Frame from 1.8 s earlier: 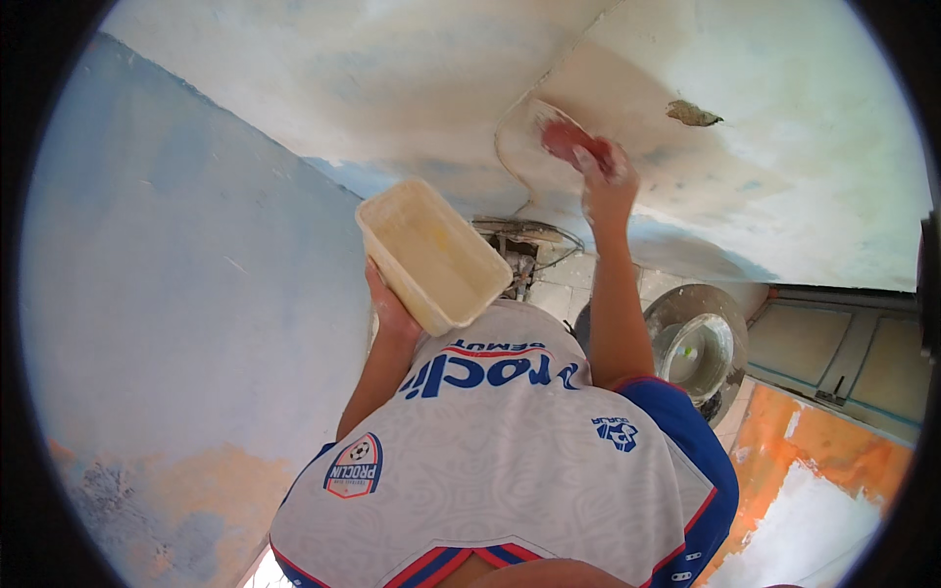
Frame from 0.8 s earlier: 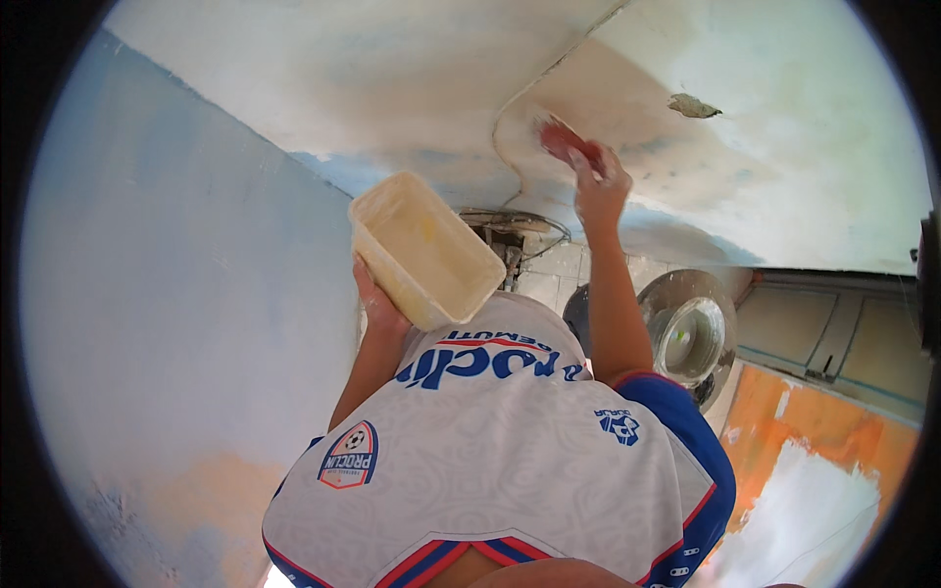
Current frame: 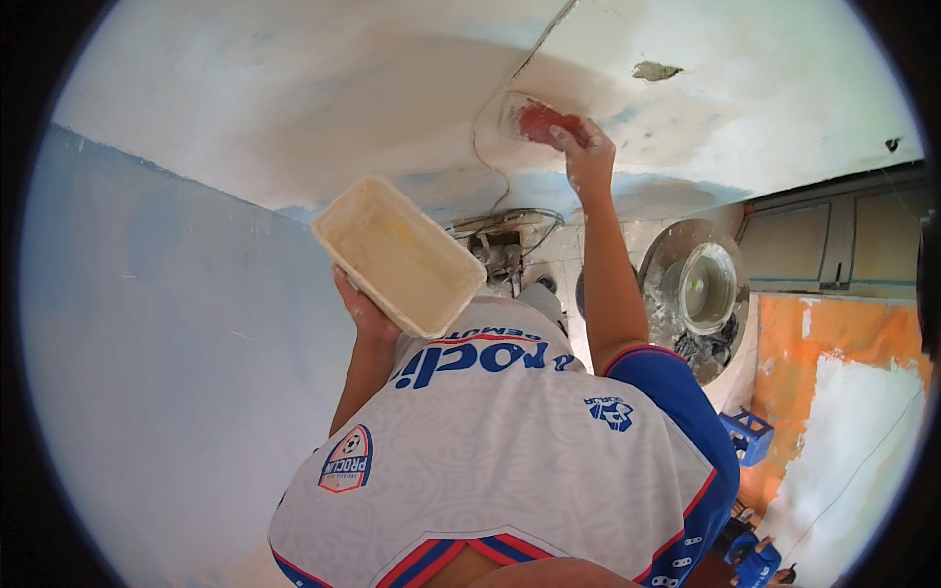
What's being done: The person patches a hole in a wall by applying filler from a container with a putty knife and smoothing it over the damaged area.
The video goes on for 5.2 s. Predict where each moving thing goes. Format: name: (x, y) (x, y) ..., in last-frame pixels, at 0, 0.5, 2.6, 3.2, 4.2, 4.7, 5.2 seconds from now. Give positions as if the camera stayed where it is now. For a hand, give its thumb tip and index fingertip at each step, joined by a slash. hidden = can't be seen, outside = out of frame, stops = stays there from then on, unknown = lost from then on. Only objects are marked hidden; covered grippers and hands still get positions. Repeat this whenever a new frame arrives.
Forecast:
cream plastic filler container: (398, 256) (413, 251) (409, 238) (412, 237) (412, 239) (415, 221) (399, 223)
red putty knife: (544, 122) (556, 129) (580, 150) (661, 140) (622, 148) (608, 135) (677, 142)
left hand: (334, 264)/(363, 232) (345, 258)/(371, 226) (356, 245)/(379, 214) (357, 244)/(380, 215) (356, 245)/(380, 216) (367, 222)/(392, 195) (354, 230)/(377, 200)
right hand: (562, 134)/(568, 125) (562, 133)/(567, 123) (587, 155)/(591, 147) (659, 145)/(662, 140) (637, 154)/(640, 149) (640, 148)/(643, 144) (679, 150)/(684, 145)

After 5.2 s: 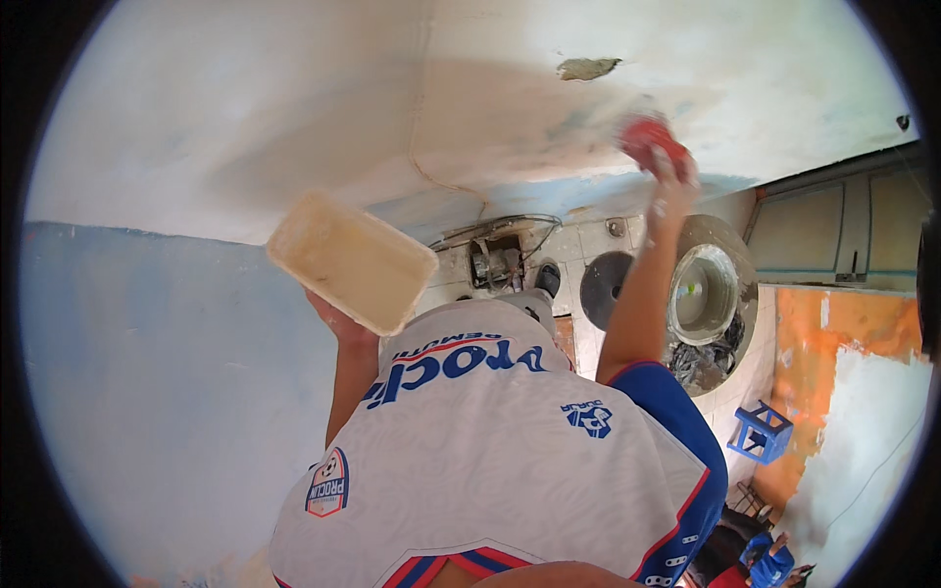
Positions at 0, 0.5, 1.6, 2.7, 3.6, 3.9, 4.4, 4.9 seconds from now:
cream plastic filler container: (351, 262) (372, 257) (467, 357) (396, 348) (383, 325) (414, 308) (499, 284) (483, 284)
red putty knife: (648, 141) (554, 198) (517, 440) (351, 409) (356, 366) (408, 349) (533, 306) (622, 267)
left hand: (309, 273)/(329, 241) (313, 262)/(346, 225) (390, 345)/(429, 306) (316, 327)/(361, 290) (308, 295)/(356, 262) (336, 282)/(388, 252) (417, 270)/(465, 236) (399, 284)/(437, 244)
right hand: (651, 150)/(657, 143) (586, 221)/(594, 207) (551, 475)/(535, 465) (386, 429)/(360, 407) (381, 377)/(367, 348) (446, 361)/(444, 328) (583, 295)/(568, 271) (643, 286)/(626, 264)

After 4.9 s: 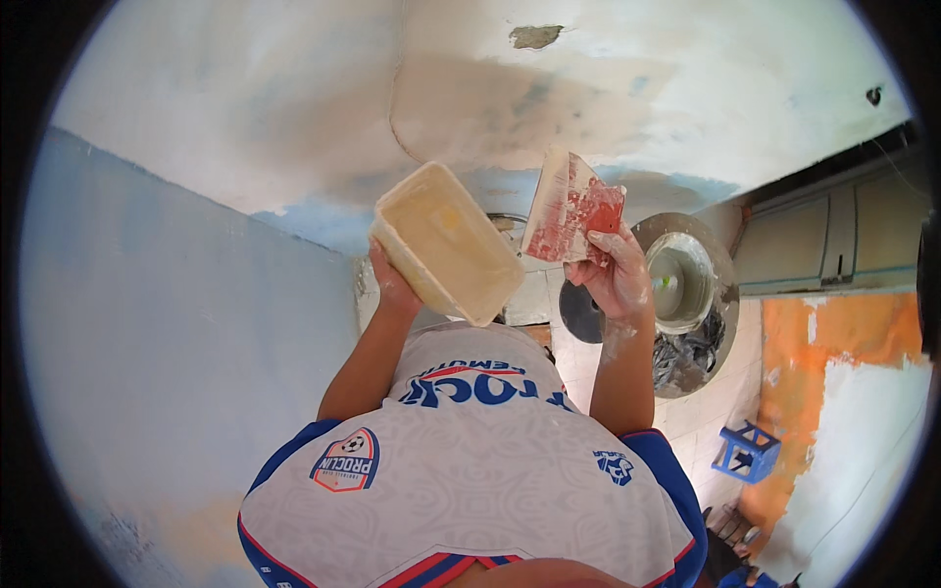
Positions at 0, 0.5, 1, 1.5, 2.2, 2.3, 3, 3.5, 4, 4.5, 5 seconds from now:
cream plastic filler container: (447, 244) (374, 236) (306, 235) (295, 236) stops
red putty knife: (573, 210) (549, 149) (491, 111) (492, 128) (498, 115) (490, 126) (535, 112) (485, 133) (452, 134) (433, 151) (448, 146)
left hand: (367, 235)/(407, 206) (304, 228)/(342, 205) (254, 228)/(288, 206) (246, 234)/(278, 212) (250, 224)/(283, 204) (247, 225)/(280, 203) (253, 225)/(285, 205) (250, 224)/(283, 203) (258, 223)/(290, 204) (251, 229)/(284, 209) unknown
right hand: (596, 227)/(578, 208) (541, 156)/(538, 161) (479, 123)/(481, 138) (480, 137)/(482, 153) (489, 125)/(494, 135) (474, 142)/(480, 154) (519, 123)/(523, 131) (482, 143)/(487, 146) (457, 152)/(461, 152) (436, 175)/(441, 181) (443, 165)/(446, 173)

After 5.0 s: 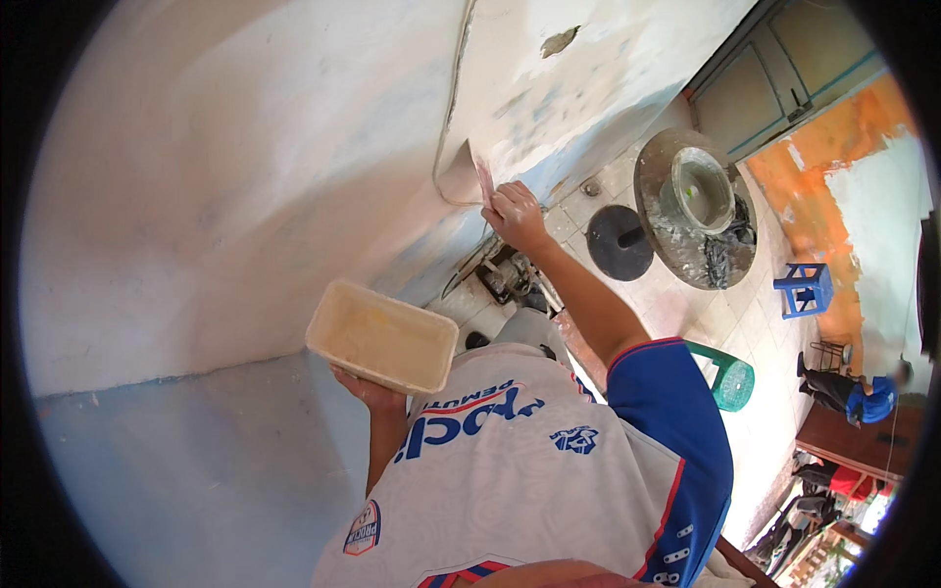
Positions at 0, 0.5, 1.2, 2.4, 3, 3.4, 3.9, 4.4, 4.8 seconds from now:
cream plastic filler container: (382, 337) (381, 337) (374, 345) (384, 342) (407, 338) (414, 330) (402, 354) (386, 341) (386, 329)
red putty knife: (484, 178) (493, 172) (499, 137) (509, 127) (472, 171) (471, 166) (515, 153) (568, 122) (567, 123)
right hand: (487, 197)/(498, 204) (490, 194)/(500, 199) (497, 159)/(504, 166) (497, 152)/(506, 156) (469, 201)/(481, 206) (471, 193)/(480, 199) (513, 178)/(519, 183) (537, 151)/(542, 159) (542, 155)/(548, 160)

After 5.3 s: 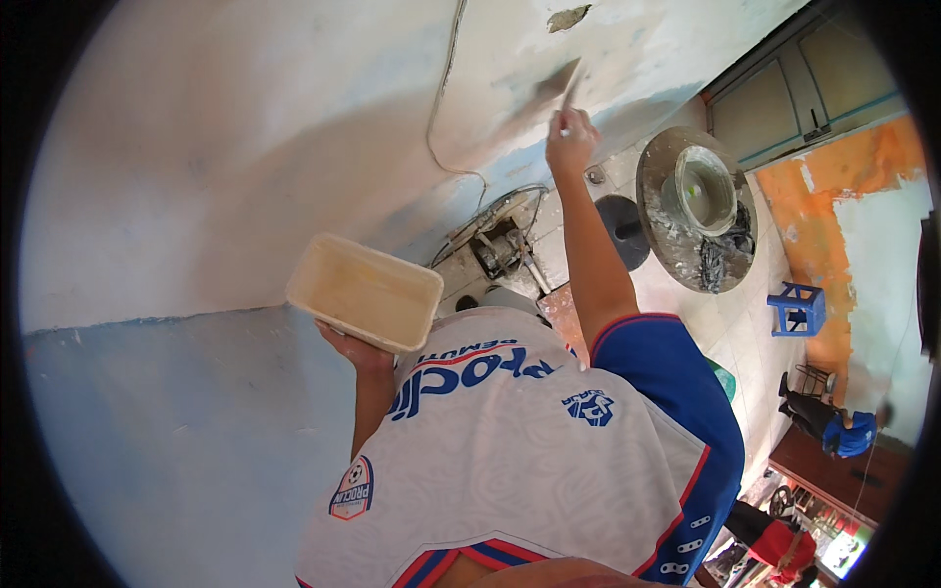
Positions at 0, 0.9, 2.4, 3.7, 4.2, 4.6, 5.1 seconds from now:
cream plastic filler container: (365, 293) (361, 291) hidden (365, 305) (452, 246) (511, 225) (537, 229)
red putty knife: (570, 90) (584, 108) (530, 83) (473, 178) (577, 227) (573, 193) (591, 206)
right hand: (544, 125)/(550, 133) (560, 129)/(562, 136) (515, 110)/(519, 114) (476, 207)/(481, 217) (620, 204)/(623, 177) (593, 195)/(588, 176) (610, 215)/(606, 199)

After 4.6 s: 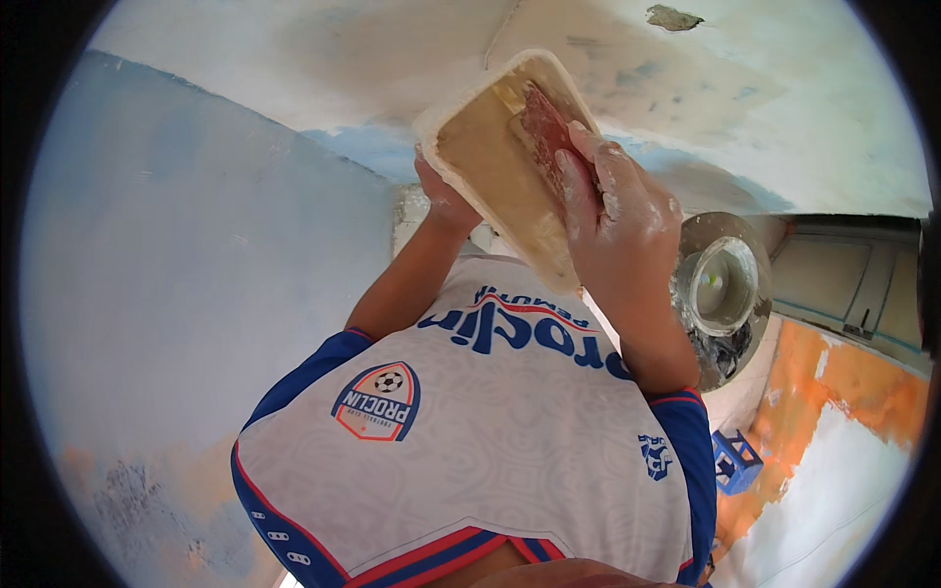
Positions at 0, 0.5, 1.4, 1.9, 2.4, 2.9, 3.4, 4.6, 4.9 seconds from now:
cream plastic filler container: (507, 165) (529, 185) (560, 188) (565, 197) (567, 195) (551, 182) (521, 144) (411, 151) (423, 142)
red putty knife: (550, 141) (571, 175) (610, 209) (652, 211) (639, 205) (610, 180) (552, 119) (394, 130) (469, 107)
left hand: (413, 143)/(473, 107) (434, 178)/(485, 127) (467, 182)/(515, 135) (478, 184)/(525, 141) (479, 181)/(532, 139) (469, 157)/(520, 130) (426, 139)/(482, 96) (337, 154)/(387, 117) (348, 132)/(401, 104)
right hand: (570, 157)/(575, 135) (587, 199)/(590, 179) (632, 221)/(635, 198) (683, 215)/(686, 194) (645, 222)/(653, 203) (624, 204)/(628, 184) (574, 148)/(573, 125) (424, 102)/(423, 86) (515, 98)/(517, 85)

